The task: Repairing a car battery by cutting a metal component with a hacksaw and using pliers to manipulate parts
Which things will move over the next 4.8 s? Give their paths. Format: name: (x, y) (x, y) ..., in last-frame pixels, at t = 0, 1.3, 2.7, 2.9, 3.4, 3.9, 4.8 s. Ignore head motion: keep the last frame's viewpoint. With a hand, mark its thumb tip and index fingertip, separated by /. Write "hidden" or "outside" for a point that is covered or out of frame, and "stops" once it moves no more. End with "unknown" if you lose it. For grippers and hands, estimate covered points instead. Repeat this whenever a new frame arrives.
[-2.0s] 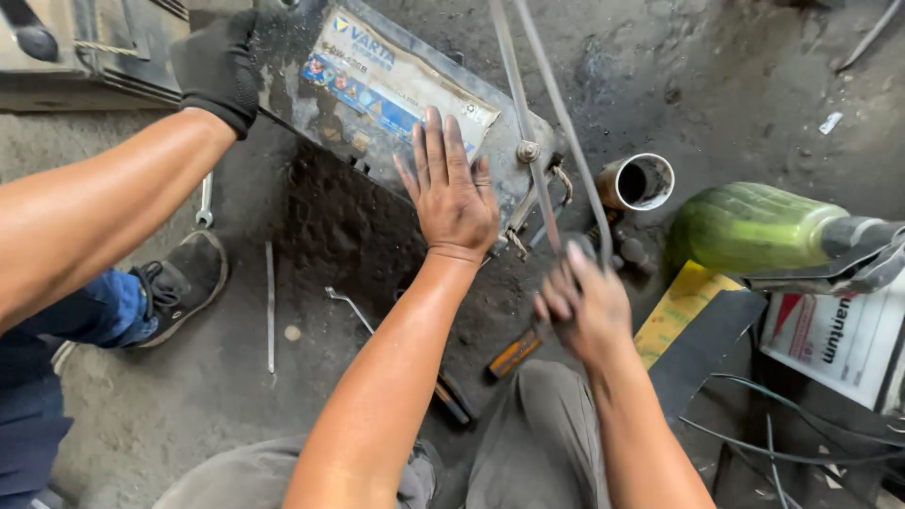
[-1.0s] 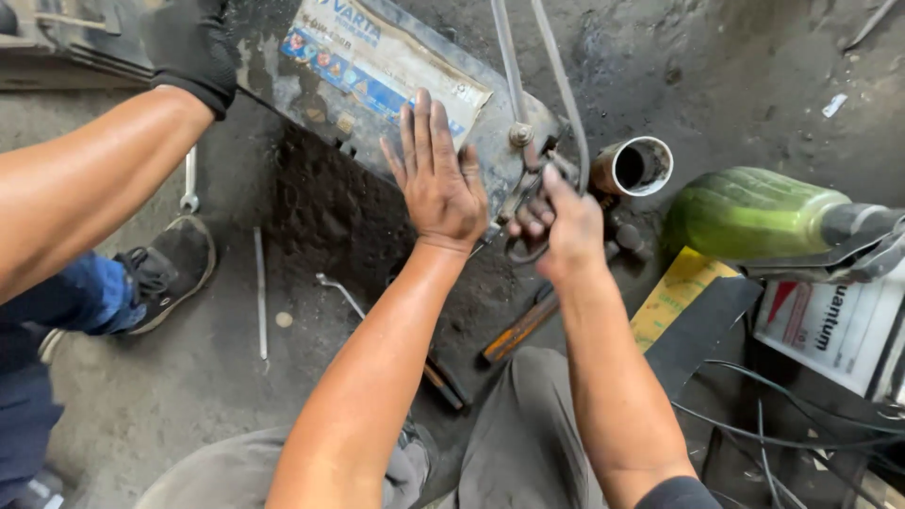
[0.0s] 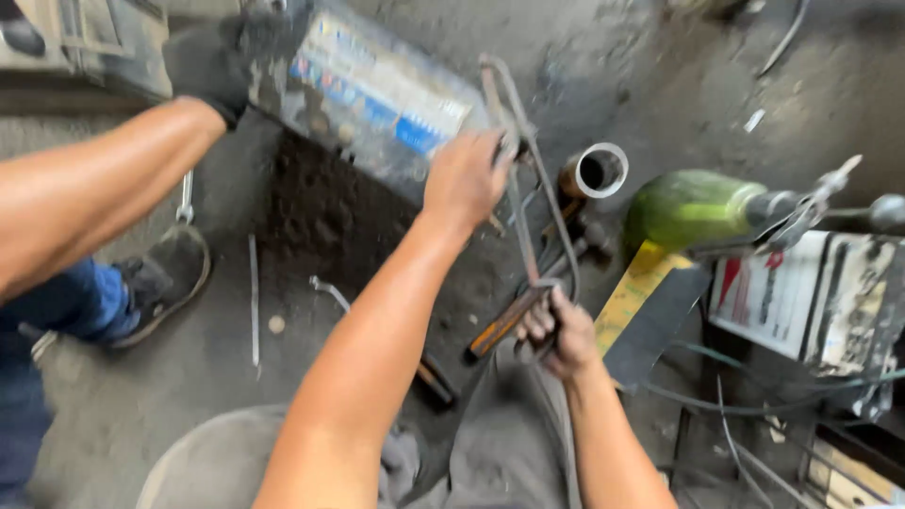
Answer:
hacksaw: (527, 198) (567, 264) hidden hidden hidden (572, 382) (572, 382)
large metal pliers: (431, 380) (431, 380) (489, 266) (503, 260) (518, 232) (525, 224) (530, 219)
left hand: (513, 158)/(503, 135) (434, 128)/(404, 90) (518, 312)/(505, 294) (524, 279)/(513, 267) (532, 249)/(519, 236) (551, 225)/(558, 232) (553, 217)/(565, 229)
right hand: (555, 286)/(546, 318) (606, 347)/(586, 364) (516, 318)/(518, 310) (504, 315)/(507, 303) (555, 265)/(552, 255) (476, 314)/(544, 254) (495, 300)/(549, 272)

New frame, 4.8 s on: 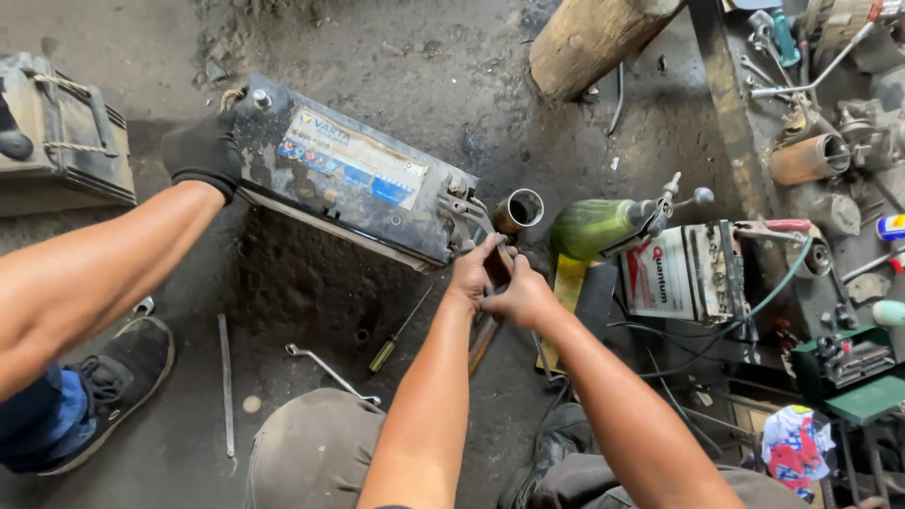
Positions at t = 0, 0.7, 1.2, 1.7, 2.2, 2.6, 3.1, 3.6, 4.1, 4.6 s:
left hand: (500, 234)/(509, 242) (500, 236)/(504, 246) (503, 237)/(493, 244) (510, 238)/(503, 240) (507, 236)/(508, 237) (501, 231)/(509, 231) (504, 232)/(494, 242) (514, 232)/(514, 234) (516, 229)/(522, 229) (514, 228)/(516, 224)
right hand: (475, 302)/(507, 274) (479, 300)/(494, 277) (473, 300)/(489, 266) (487, 303)/(515, 264) (491, 310)/(516, 245) (492, 299)/(515, 265) (496, 298)/(515, 249) (492, 301)/(523, 258) (510, 296)/(542, 224) (512, 295)/(536, 225)

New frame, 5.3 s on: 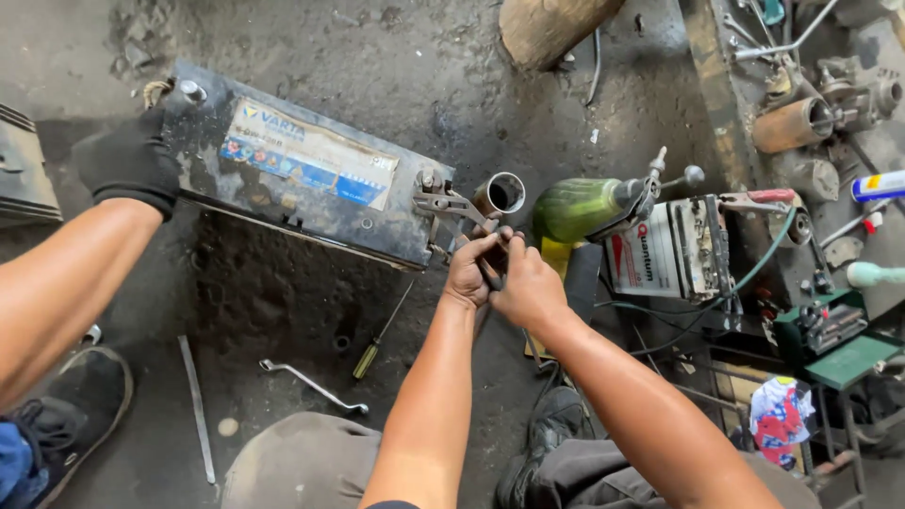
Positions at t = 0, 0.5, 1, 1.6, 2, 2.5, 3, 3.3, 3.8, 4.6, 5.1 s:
large metal pliers: (471, 225) (452, 224) (436, 226) (466, 235) (445, 242) (435, 221) (461, 218) (479, 227) (530, 242) outside outside
left hand: (500, 228)/(500, 220) (502, 227)/(500, 225) (495, 222)/(501, 216) (500, 230)/(498, 223) (497, 216)/(508, 223) (497, 218)/(504, 216) (500, 219)/(492, 232) (504, 216)/(507, 219) (525, 252)/(508, 257) (506, 261)/(505, 264) (440, 361)/(388, 327)
right hand: (497, 295)/(512, 251) (489, 293)/(505, 248) (492, 300)/(513, 251) (492, 298)/(519, 231) (501, 289)/(517, 251) (495, 292)/(515, 260) (495, 290)/(512, 252) (501, 288)/(521, 255) (499, 321)/(504, 288) (496, 331)/(521, 294) (516, 388)/(532, 358)

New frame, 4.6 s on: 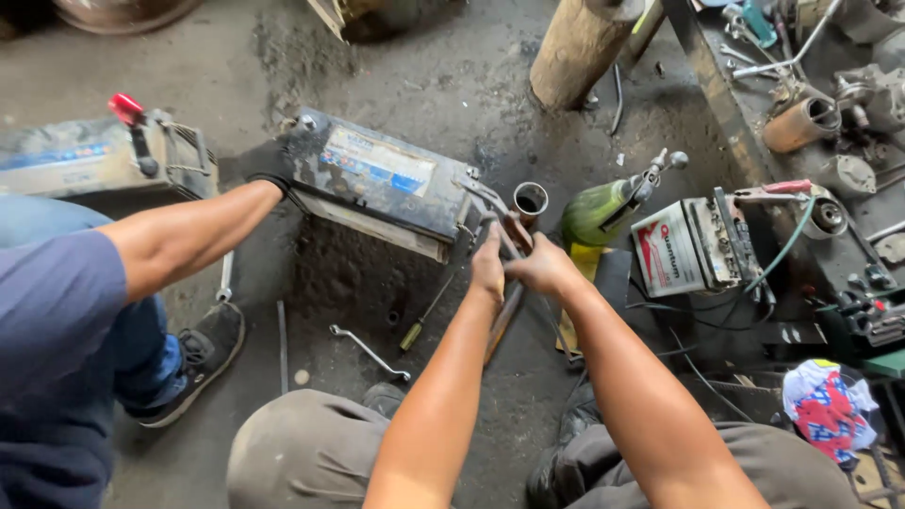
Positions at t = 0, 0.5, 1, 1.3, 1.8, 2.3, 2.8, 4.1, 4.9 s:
large metal pliers: (501, 223) (519, 280) (516, 393) (497, 412) (480, 386) (487, 376) stops
wire brush with black handle: hidden hidden (509, 279) (509, 279) (509, 279) (514, 252) (519, 253) (440, 155) (439, 161)
left hand: (503, 214)/(512, 230) (428, 234)/(402, 228) (420, 295)/(393, 261) (377, 340)/(347, 297) (401, 352)/(377, 291) (464, 355)/(443, 302) (482, 319)/(464, 272) (449, 295)/(431, 254) (452, 289)/(428, 259)
right hand: (499, 274)/(526, 254) (518, 326)/(536, 310) (505, 395)/(518, 400) (476, 398)/(487, 409) (490, 404)/(495, 406) (501, 281)/(516, 280) (526, 279)/(533, 273) (454, 187)/(457, 171) (449, 191)/(455, 178)

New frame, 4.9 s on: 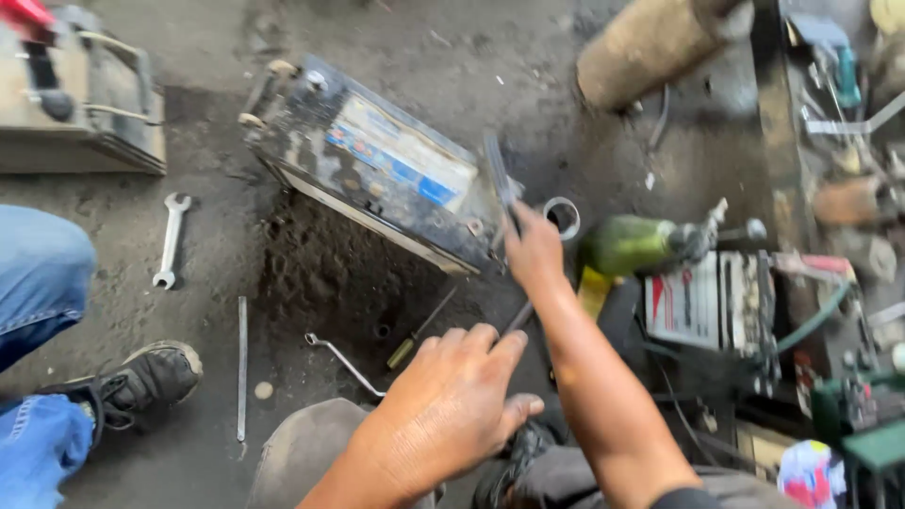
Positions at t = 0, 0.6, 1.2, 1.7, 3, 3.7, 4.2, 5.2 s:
wire brush with black handle: (502, 181) (555, 185) (536, 190) (892, 214) (674, 301) (723, 283) (566, 261) (531, 188)
green spray bottle: (633, 245) (633, 245) (633, 245) (633, 245) (456, 315) (423, 308) (421, 319) (412, 314)
left hand: (539, 410)/(509, 357) (540, 412)/(514, 356) (536, 386)/(518, 327) (532, 365)/(506, 313) (586, 332)/(545, 312) (485, 281)/(472, 277) (498, 289)/(474, 291) (483, 273)/(466, 272)
right hand: (503, 218)/(510, 199) (555, 232)/(560, 210) (527, 221)/(532, 199) (814, 240)/(823, 249) (636, 358)/(629, 352) (703, 344)/(706, 348) (569, 295)/(565, 272) (526, 216)/(525, 203)

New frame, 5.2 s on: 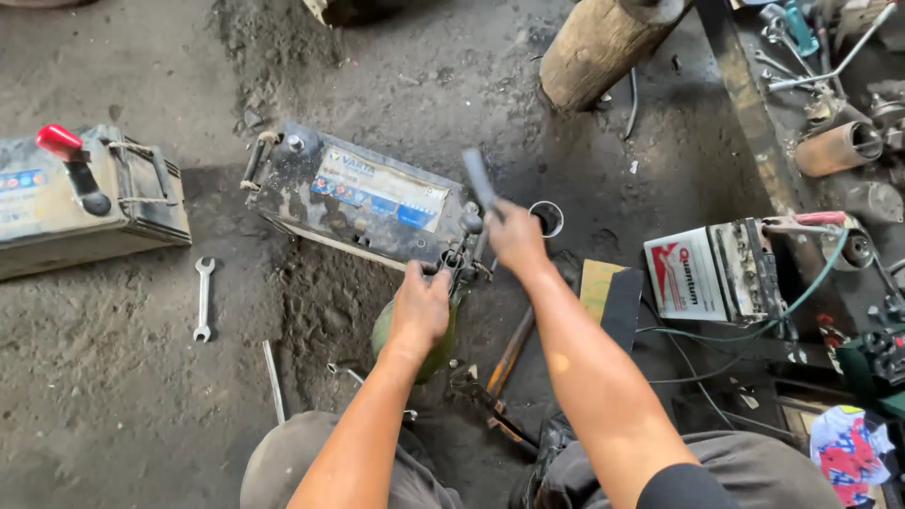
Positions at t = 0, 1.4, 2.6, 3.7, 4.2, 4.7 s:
wire brush with black handle: (484, 187) (483, 176) (512, 173) (483, 191) (501, 184) (480, 218)
green spray bottle: (417, 325) (406, 314) stops
right hand: (488, 213)/(487, 202) (485, 201)/(486, 188) (515, 210)/(519, 189) (488, 222)/(486, 205) (501, 222)/(502, 203) (484, 251)/(488, 231)

